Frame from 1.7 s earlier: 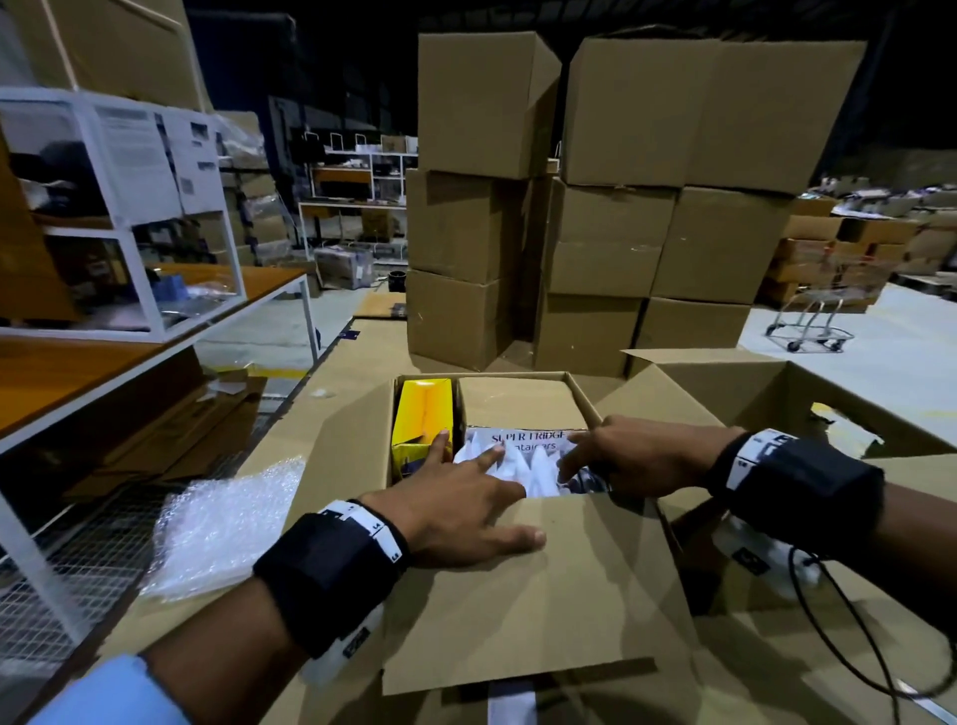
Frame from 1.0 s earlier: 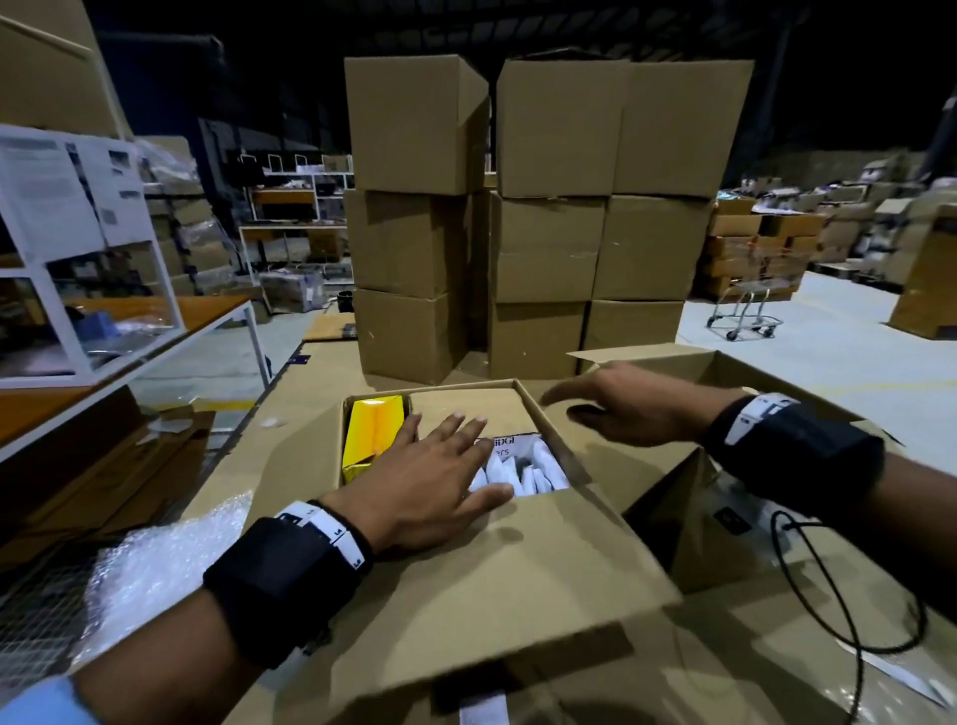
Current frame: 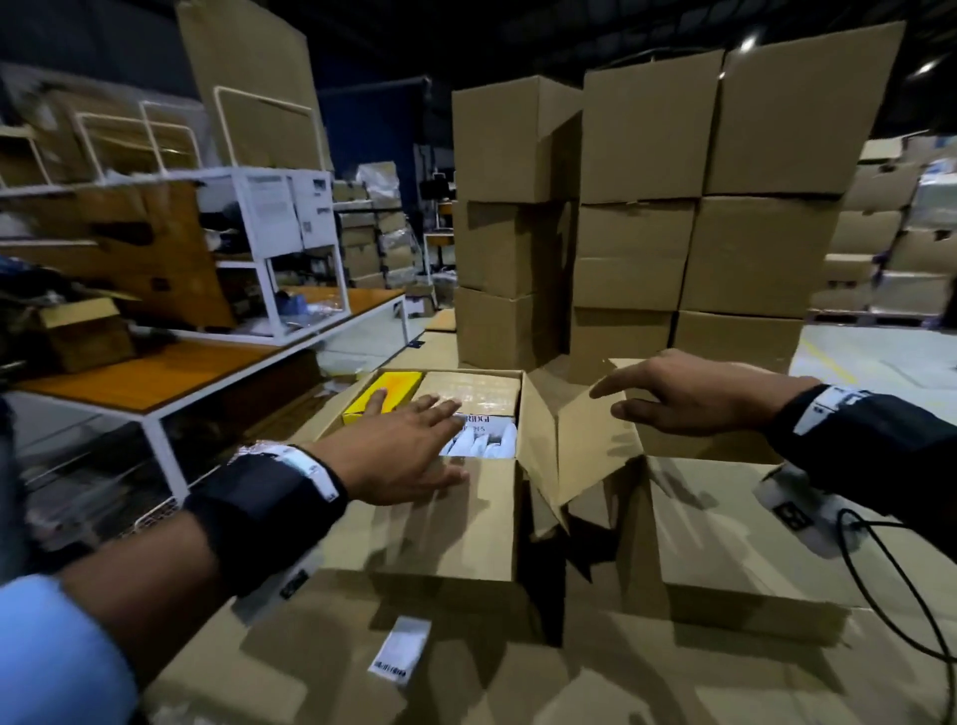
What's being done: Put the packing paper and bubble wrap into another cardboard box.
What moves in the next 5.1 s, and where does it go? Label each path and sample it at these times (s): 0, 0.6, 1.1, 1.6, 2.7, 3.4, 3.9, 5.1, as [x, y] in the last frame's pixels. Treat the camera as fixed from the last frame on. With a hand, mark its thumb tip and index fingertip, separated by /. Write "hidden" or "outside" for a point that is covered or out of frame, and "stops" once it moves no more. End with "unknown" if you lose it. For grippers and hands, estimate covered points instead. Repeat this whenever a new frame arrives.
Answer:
empty open cardboard box: [718, 478] [718, 478] [727, 485] [745, 520] [722, 478] [723, 454] stops
left hand: [466, 471]/[463, 415] [620, 453]/[608, 396] [741, 485]/[693, 452] [743, 570]/[702, 572] [714, 470]/[691, 481] [617, 441]/[604, 408] [380, 453]/[376, 444] [359, 445]/[361, 455]
right hand: [612, 406]/[584, 392] [647, 403]/[623, 386] [730, 382]/[706, 374] [732, 466]/[703, 460] [765, 506]/[814, 509] [643, 442]/[627, 429] [447, 413]/[440, 415] [387, 470]/[391, 440]

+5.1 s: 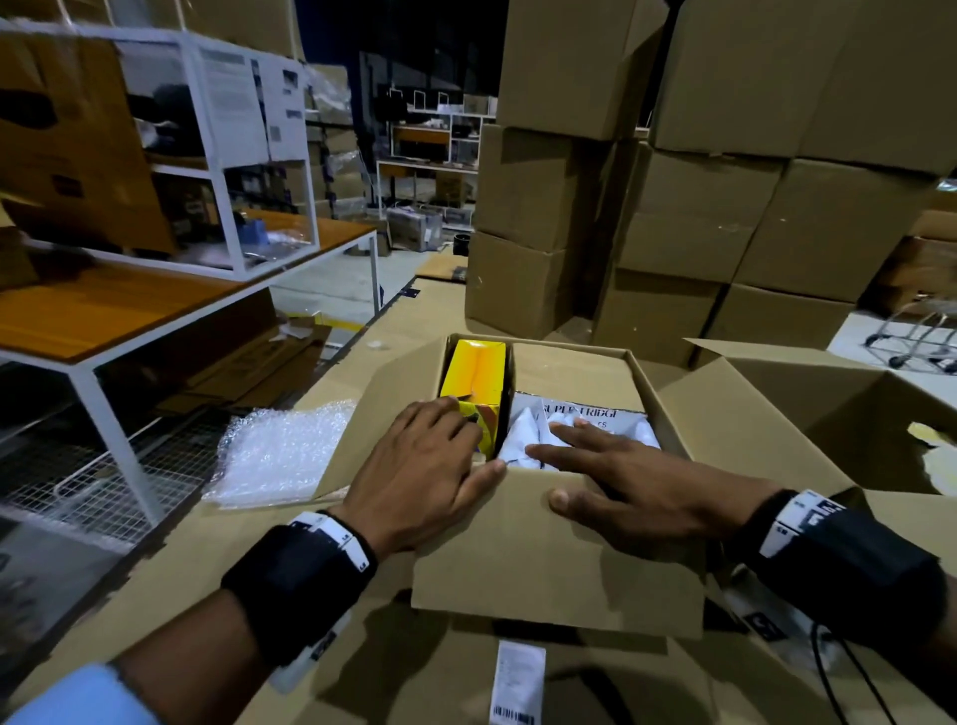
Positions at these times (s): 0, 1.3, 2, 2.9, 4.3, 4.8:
left hand: [503, 456]/[472, 459] [541, 481]/[512, 442] [534, 483]/[499, 446] [298, 440]/[309, 395] [272, 525]/[275, 476] [261, 501]/[263, 457]
right hand: [554, 495]/[528, 445] [541, 501]/[531, 443] [541, 505]/[543, 433] [334, 424]/[366, 376] [298, 504]/[313, 472] [311, 493]/[308, 494]

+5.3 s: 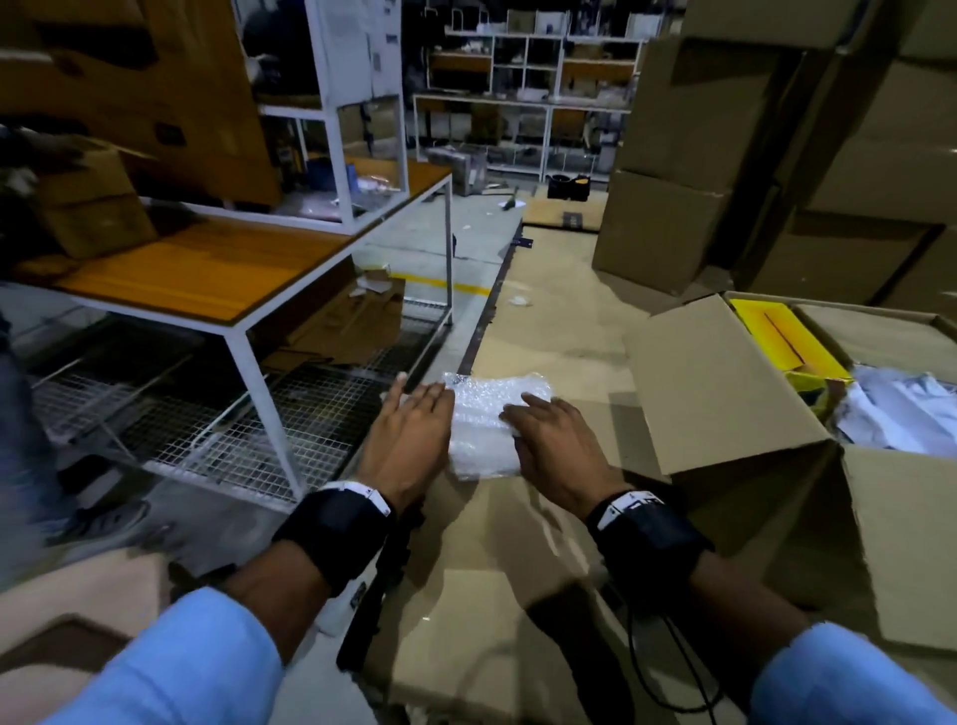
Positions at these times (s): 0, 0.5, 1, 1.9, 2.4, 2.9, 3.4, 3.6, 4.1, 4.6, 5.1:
bubble wrap sheet: [487, 423] [548, 331] [939, 477] outside outside outside outside outside outside outside outside
left hand: [438, 425]/[448, 379] [475, 313]/[499, 262] outside outside outside outside outside outside outside outside outside
right hand: [530, 444]/[509, 426] [625, 319]/[588, 278] outside outside outside outside outside outside outside outside outside

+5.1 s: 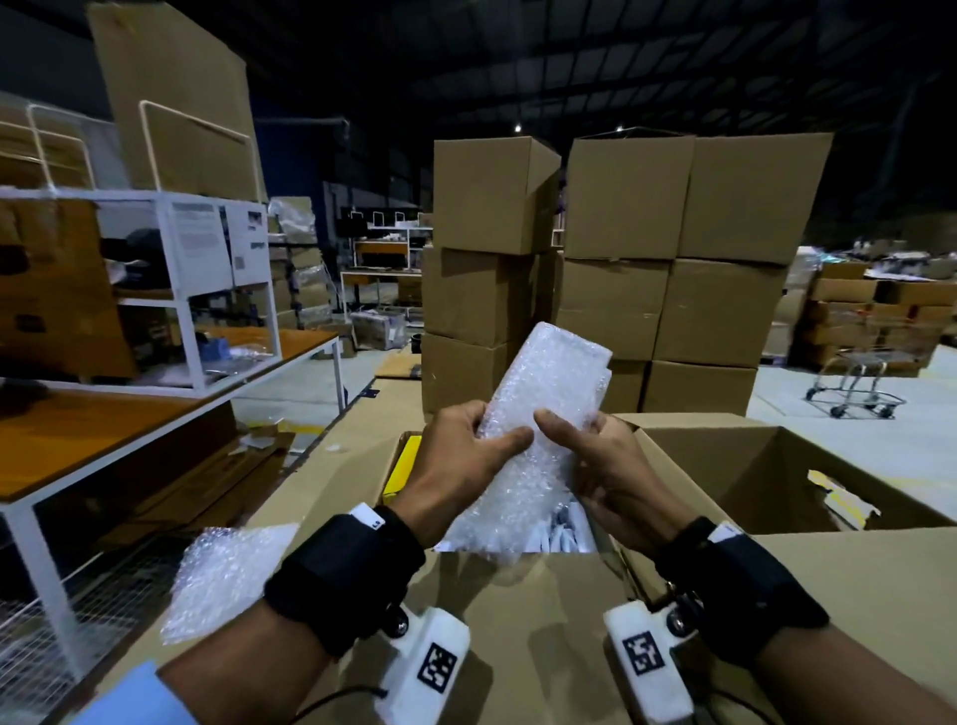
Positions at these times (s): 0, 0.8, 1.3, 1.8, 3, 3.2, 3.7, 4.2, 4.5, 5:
bubble wrap sheet: [534, 437] [481, 443] [465, 476] [464, 456] [405, 494] [409, 509] [398, 515] [408, 521] [415, 519] [417, 523]
left hand: [533, 428]/[521, 425] [457, 417]/[460, 413] [454, 439]/[449, 411] [453, 435]/[444, 386] [364, 480]/[394, 439] [395, 495]/[415, 475] [391, 544]/[411, 512] [405, 544]/[404, 538] [430, 552]/[417, 518] [447, 571]/[420, 518]
right hand: [546, 418]/[540, 406] [501, 441]/[508, 394] [509, 461]/[470, 458] [471, 439]/[474, 431] [437, 519]/[411, 480] [426, 531]/[398, 494] [400, 550]/[403, 503] [437, 522]/[422, 513] [433, 538]/[418, 519] [446, 538]/[432, 528]

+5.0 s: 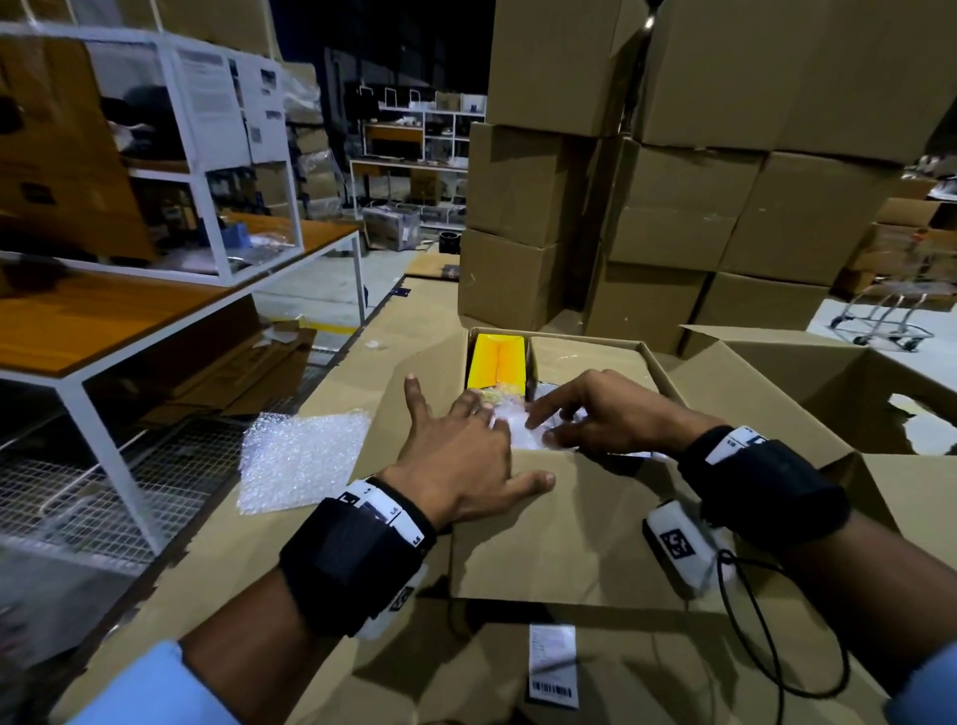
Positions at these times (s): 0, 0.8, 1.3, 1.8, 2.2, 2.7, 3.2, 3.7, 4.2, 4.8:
left hand: [554, 471]/[508, 417] [586, 483]/[535, 439] [600, 491]/[554, 418] [578, 468]/[534, 430] [573, 480]/[520, 451] [583, 483]/[525, 437] [580, 470]/[544, 406] [580, 475]/[545, 417] [574, 484]/[540, 415] [569, 486]/[532, 425]
right hand: [544, 439]/[526, 427] [560, 417]/[507, 418] [558, 428]/[526, 440] [552, 440]/[569, 470] [551, 459]/[531, 442] [562, 450]/[540, 449] [546, 454]/[552, 472] [525, 422]/[502, 398] [512, 403]/[526, 437] [573, 421]/[530, 424]

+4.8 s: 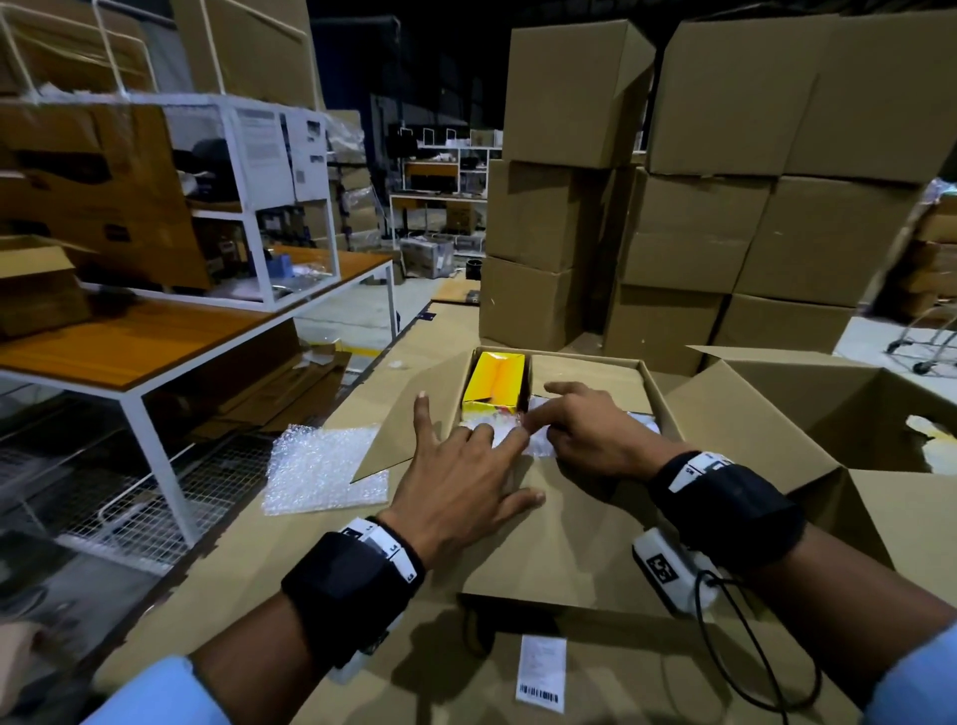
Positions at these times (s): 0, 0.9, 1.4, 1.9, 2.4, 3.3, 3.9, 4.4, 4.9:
bubble wrap sheet: [321, 468] [321, 468] [321, 468] [310, 459] [316, 458] [235, 323] [431, 323] [607, 337] [611, 348]
left hand: [545, 488]/[517, 433] [456, 426]/[439, 384] [298, 459]/[297, 417] [312, 511]/[315, 462] [299, 496]/[318, 471] [203, 298]/[214, 280] [390, 233]/[385, 262] [540, 250]/[518, 281] [547, 329]/[548, 317]
right hand: [555, 430]/[516, 432] [479, 429]/[475, 394] [270, 459]/[290, 415] [331, 503]/[346, 471] [335, 505]/[342, 472] [250, 280]/[247, 283] [483, 322]/[486, 285] [687, 301]/[695, 312] [691, 332]/[678, 304]

